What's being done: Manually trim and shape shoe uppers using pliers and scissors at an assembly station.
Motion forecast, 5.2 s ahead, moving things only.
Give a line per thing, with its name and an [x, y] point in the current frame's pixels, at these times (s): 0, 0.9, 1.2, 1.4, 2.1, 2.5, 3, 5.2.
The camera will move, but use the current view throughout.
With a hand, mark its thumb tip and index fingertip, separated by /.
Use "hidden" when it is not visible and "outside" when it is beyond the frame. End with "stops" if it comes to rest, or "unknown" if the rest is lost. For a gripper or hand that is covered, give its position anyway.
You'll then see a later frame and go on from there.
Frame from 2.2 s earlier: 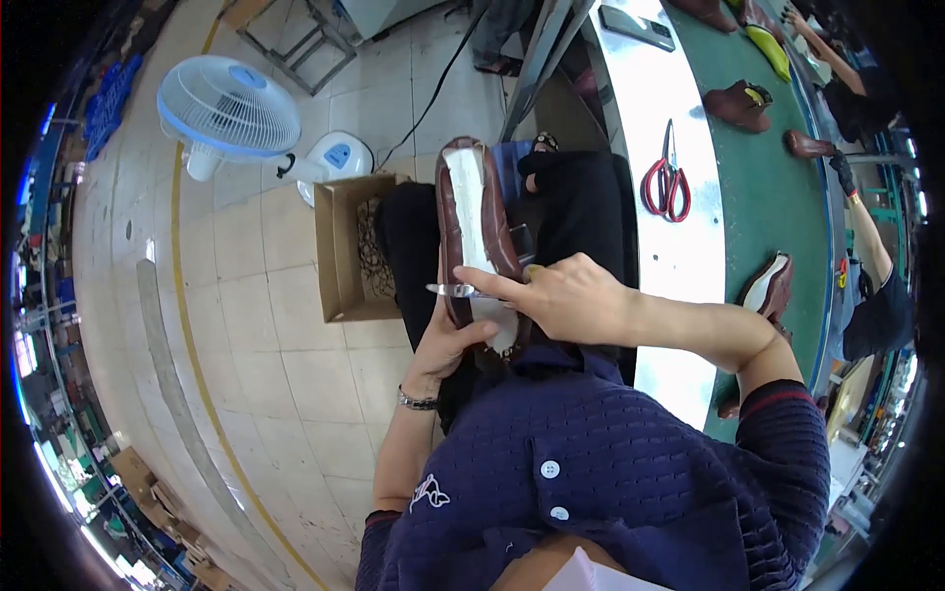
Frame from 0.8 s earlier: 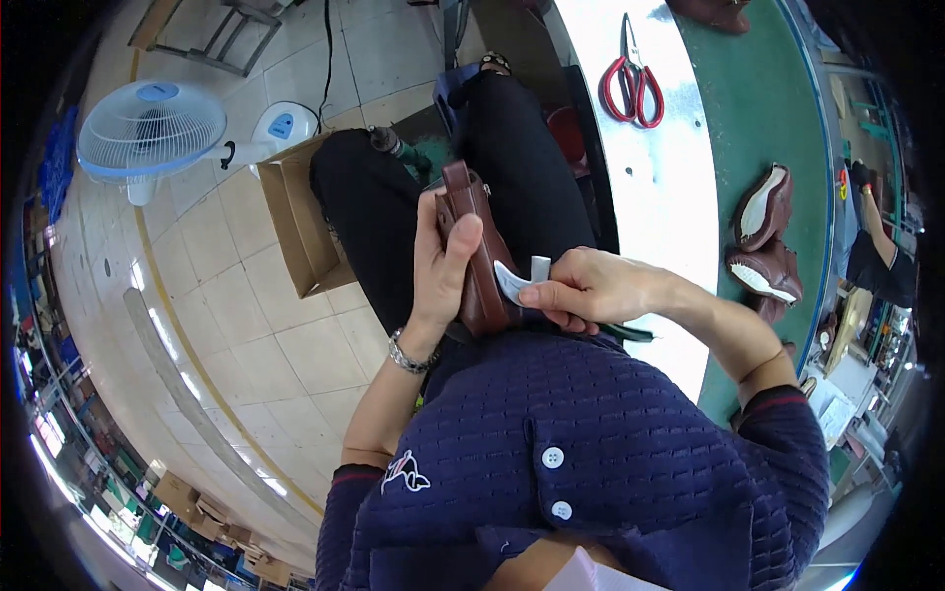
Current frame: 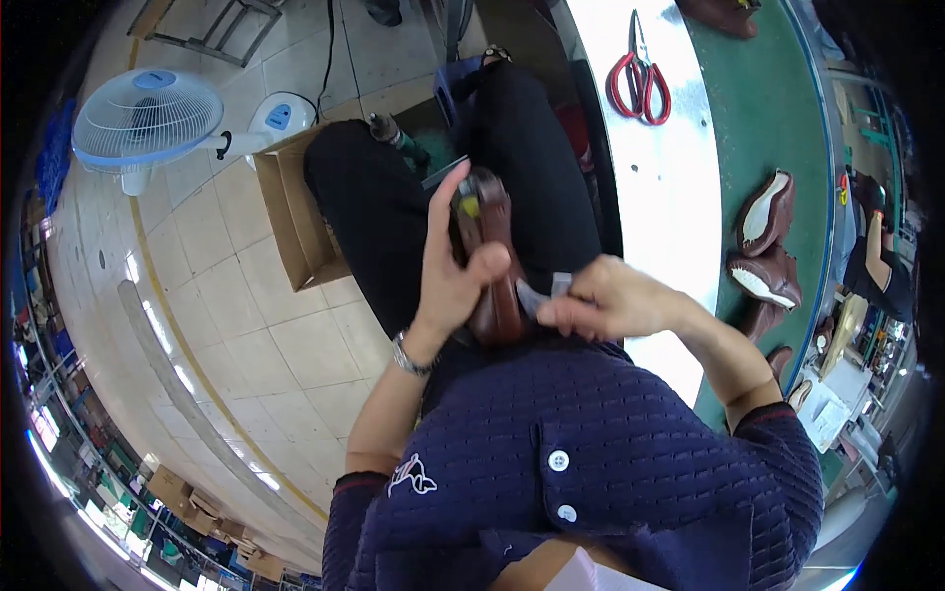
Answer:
brown leather ankle boot: [489, 259] [477, 194] [467, 192] [455, 203] [446, 209] [416, 214] [619, 114] hidden
green-handled lasting pliers: [558, 303] [563, 228] [647, 208] [649, 220] stops
brown leather ankle boot: [721, 15] [721, 15] [721, 15] [721, 15] [721, 15] [721, 15] [721, 15] [726, 51]
left hand: [514, 259]/[461, 170] [458, 133]/[468, 147] [443, 136]/[457, 135] [429, 144]/[443, 146] [415, 174]/[436, 165] [405, 154]/[435, 140] [146, 9]/outside unknown
right hand: [540, 313]/[578, 333] [525, 207]/[555, 257] [647, 220]/[655, 211] [643, 217]/[647, 206] [454, 301]/[489, 269] [455, 305]/[450, 233] [640, 230]/[647, 149] [796, 44]/[791, 44]

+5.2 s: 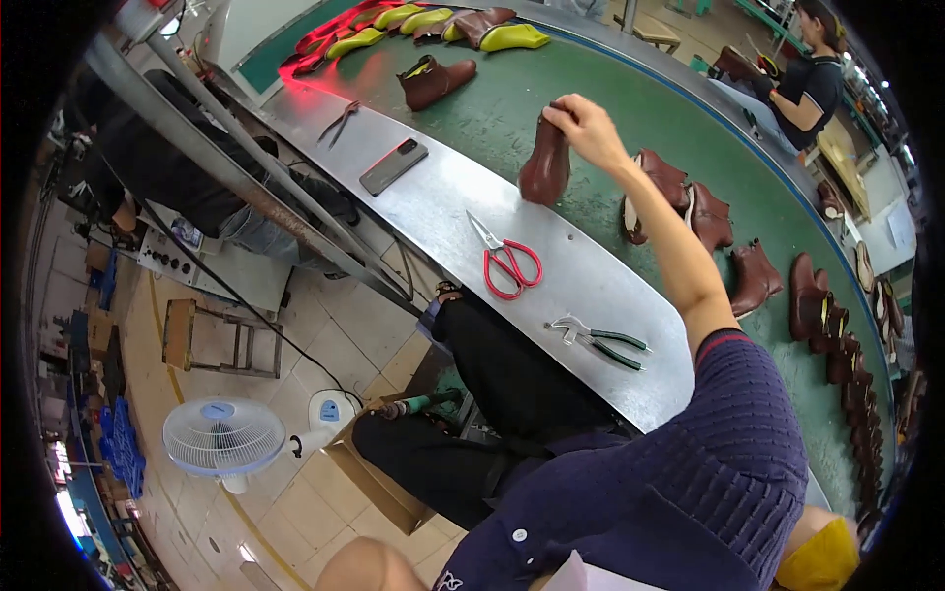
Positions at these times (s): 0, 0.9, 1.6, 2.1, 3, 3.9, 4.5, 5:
green-handled lasting pliers: [596, 338] [596, 338] [596, 338] [596, 338] [596, 338] [596, 338] [543, 344] [401, 395]
brown leather ankle boot: [545, 163] [446, 387] [497, 417] [493, 428] [493, 439] [450, 403] [432, 431] [433, 427]
right hand: [547, 112]/[552, 110] [483, 290]/[476, 272] [504, 411]/[472, 397] [493, 433]/[473, 422] [463, 424]/[457, 405] [549, 330]/[548, 293] [550, 364]/[534, 334] [403, 405]/[392, 378]

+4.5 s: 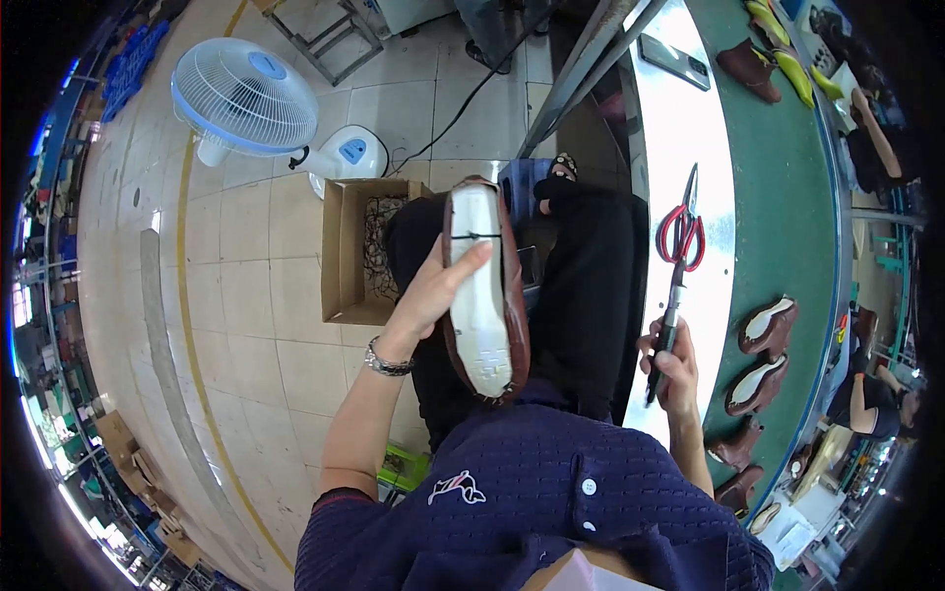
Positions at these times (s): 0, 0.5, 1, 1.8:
green-handled lasting pliers: [666, 332] [531, 248] [535, 249] [531, 207]
left hand: [487, 245]/[475, 230] [467, 215]/[462, 194] [453, 223]/[465, 201] [452, 236]/[470, 202]
right hand: [659, 355]/[659, 312] [540, 269]/[527, 217] [538, 280]/[533, 219] [565, 247]/[533, 171]

